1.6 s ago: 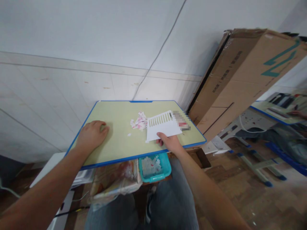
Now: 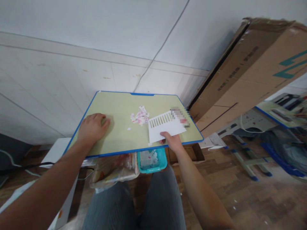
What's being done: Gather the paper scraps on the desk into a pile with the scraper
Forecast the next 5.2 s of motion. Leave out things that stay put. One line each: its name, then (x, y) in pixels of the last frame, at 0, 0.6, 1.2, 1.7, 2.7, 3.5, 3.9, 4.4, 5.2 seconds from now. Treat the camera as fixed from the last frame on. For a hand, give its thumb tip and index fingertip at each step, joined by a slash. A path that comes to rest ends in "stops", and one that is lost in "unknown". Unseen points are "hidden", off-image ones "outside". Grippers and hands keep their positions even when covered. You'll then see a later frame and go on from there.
white slotted plastic scraper: (165, 126) (166, 132) (166, 133) (166, 132) hidden (148, 133) (166, 129) (167, 129) (165, 131)
left hand: (108, 120)/(106, 119) (109, 121)/(106, 119) (109, 121)/(106, 118) (109, 123)/(107, 119) (109, 125)/(108, 120) (108, 121)/(107, 119) (109, 119)/(110, 114) stops
right hand: (159, 134)/(162, 138) (159, 137)/(162, 143) stops

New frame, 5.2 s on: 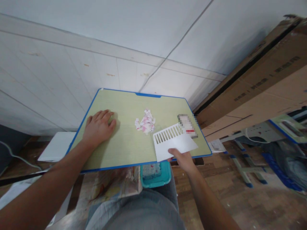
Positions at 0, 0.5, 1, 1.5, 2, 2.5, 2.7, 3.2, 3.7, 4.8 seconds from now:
white slotted plastic scraper: (173, 141) (162, 129) (157, 130) (159, 141) (155, 144) (154, 146) (169, 138) (172, 125) (173, 124) (170, 134)
right hand: (168, 149)/(170, 151) (151, 135)/(152, 143) (147, 137)/(149, 145) (149, 148)/(151, 157) (144, 153)/(150, 164) (146, 154)/(146, 162) (160, 142)/(159, 148) (162, 126)/(163, 134) (163, 126)/(163, 133) (160, 137)/(164, 148)

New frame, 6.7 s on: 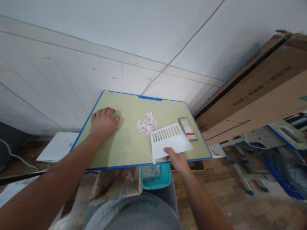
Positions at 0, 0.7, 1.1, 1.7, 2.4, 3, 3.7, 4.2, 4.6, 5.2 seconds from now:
white slotted plastic scraper: (170, 141) (173, 140) (179, 130) (175, 133) (172, 137) (170, 140) (169, 141) (176, 127) (175, 128) (174, 128)
right hand: (164, 148)/(165, 153) (168, 146)/(170, 151) (169, 131)/(170, 136) (166, 136)/(167, 146) (163, 142)/(165, 152) (164, 149)/(165, 151) (166, 148)/(168, 151) (167, 130)/(168, 134) (166, 130)/(167, 136) (165, 131)/(166, 136)

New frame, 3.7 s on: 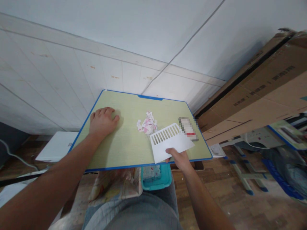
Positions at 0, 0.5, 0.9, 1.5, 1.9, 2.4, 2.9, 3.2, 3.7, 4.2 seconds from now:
white slotted plastic scraper: (169, 141) (177, 128) (176, 128) (174, 128) (173, 130) (169, 128) (168, 128) (166, 128) (169, 132) (175, 129)
left hand: (117, 115)/(115, 111) (117, 115)/(115, 112) (117, 115)/(115, 111) (117, 115)/(116, 111) (115, 115)/(115, 114) (109, 125)/(110, 122) (108, 128)/(105, 123) (106, 130)/(104, 126) (105, 134)/(104, 126) (105, 134)/(105, 126)
right hand: (166, 148)/(168, 151) (167, 130)/(168, 134) (166, 130)/(167, 136) (165, 131)/(166, 136) (165, 132)/(166, 137) (160, 129)/(160, 132) (159, 131)/(159, 132) (157, 132)/(158, 129) (159, 135)/(161, 132) (164, 130)/(166, 127)

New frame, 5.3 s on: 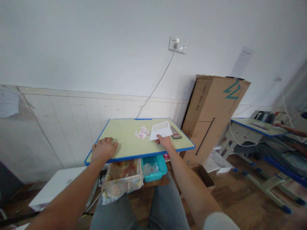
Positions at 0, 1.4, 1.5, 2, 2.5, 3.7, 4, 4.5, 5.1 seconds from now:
white slotted plastic scraper: hidden (161, 134) (161, 134) (150, 137) (147, 138) (154, 129) stops

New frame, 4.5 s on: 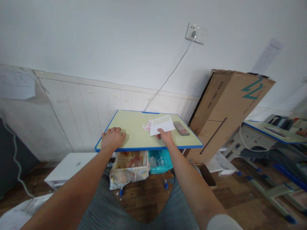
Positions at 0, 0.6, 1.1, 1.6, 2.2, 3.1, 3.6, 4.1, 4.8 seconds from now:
white slotted plastic scraper: (162, 125) (163, 125) (158, 128) (155, 130) (153, 131) (160, 125) (162, 129) stops
left hand: (122, 133)/(120, 131) (123, 133)/(121, 131) (123, 133)/(120, 131) (123, 133)/(120, 131) (123, 133)/(121, 131) (130, 121)/(128, 119) (133, 122)/(132, 121) stops
right hand: (155, 127)/(156, 126) (156, 128)/(157, 128) (150, 132)/(152, 135) (150, 136)/(152, 137) (149, 136)/(151, 135) (153, 128)/(154, 135) (155, 133)/(156, 141) (156, 135)/(156, 143) (154, 138)/(155, 146)

